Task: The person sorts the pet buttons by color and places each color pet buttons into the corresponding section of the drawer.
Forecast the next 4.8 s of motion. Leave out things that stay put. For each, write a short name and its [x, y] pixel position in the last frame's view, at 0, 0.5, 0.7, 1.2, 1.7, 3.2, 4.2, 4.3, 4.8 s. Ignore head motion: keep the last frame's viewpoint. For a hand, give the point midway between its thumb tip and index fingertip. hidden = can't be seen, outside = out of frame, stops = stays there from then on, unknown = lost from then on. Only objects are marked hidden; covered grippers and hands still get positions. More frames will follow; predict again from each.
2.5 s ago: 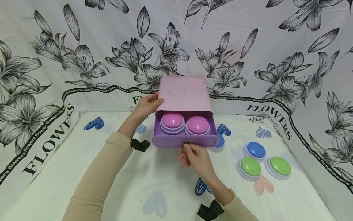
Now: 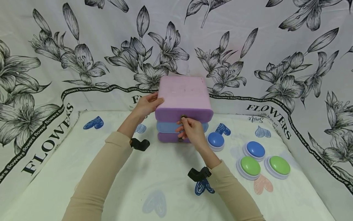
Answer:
blue drawer: [182, 128] [182, 128] [182, 128] [182, 128] [182, 128] [182, 128] [183, 132] [183, 132] [184, 135]
right hand: [175, 121] [175, 122] [177, 124] [182, 131] [178, 134] [175, 135] [175, 141] [175, 142] [176, 147]

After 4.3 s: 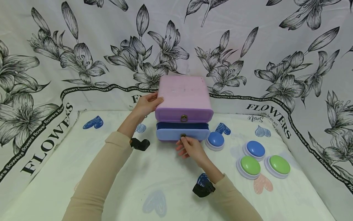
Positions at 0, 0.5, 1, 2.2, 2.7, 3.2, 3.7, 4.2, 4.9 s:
blue drawer: [183, 132] [184, 135] [184, 137] [184, 144] [184, 146] stops
right hand: [175, 142] [176, 147] [177, 152] [177, 170] [177, 175] [177, 178] [177, 181] [176, 182] [183, 182]

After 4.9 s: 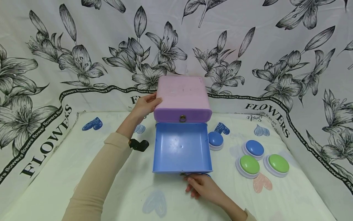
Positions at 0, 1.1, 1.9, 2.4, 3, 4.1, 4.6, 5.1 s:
green pet button: [249, 166] [249, 166] [249, 166] [249, 166] [249, 166] [233, 148] [221, 142] [201, 142]
right hand: [182, 182] [227, 166] [249, 162] [249, 166] [249, 167] [232, 149] [220, 143] [200, 143]

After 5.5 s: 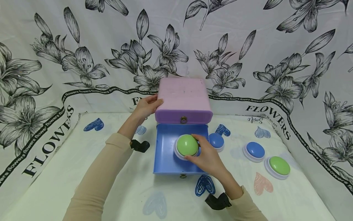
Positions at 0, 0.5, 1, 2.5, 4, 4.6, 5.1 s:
green pet button: [187, 146] [175, 149] [170, 150] stops
right hand: [185, 147] [172, 149] [167, 150] [176, 144] [262, 142] [280, 155] [280, 164]

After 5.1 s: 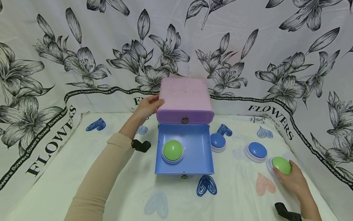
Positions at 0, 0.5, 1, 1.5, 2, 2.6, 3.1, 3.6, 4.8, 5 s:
green pet button: [281, 166] [281, 167] [284, 164] [275, 156] [259, 149] [238, 144] [218, 140] [201, 139] [192, 140] [192, 140]
right hand: [282, 164] [283, 166] [285, 163] [275, 155] [259, 149] [237, 145] [217, 140] [199, 139] [189, 140] [189, 140]

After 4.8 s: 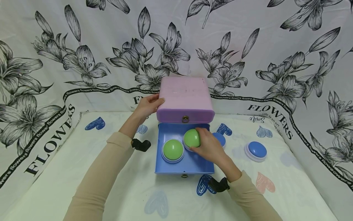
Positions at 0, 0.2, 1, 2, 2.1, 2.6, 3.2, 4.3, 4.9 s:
right hand: [189, 139] [190, 140] [188, 139] [189, 167] [188, 172] [183, 189] [182, 189] [176, 183] [177, 182]

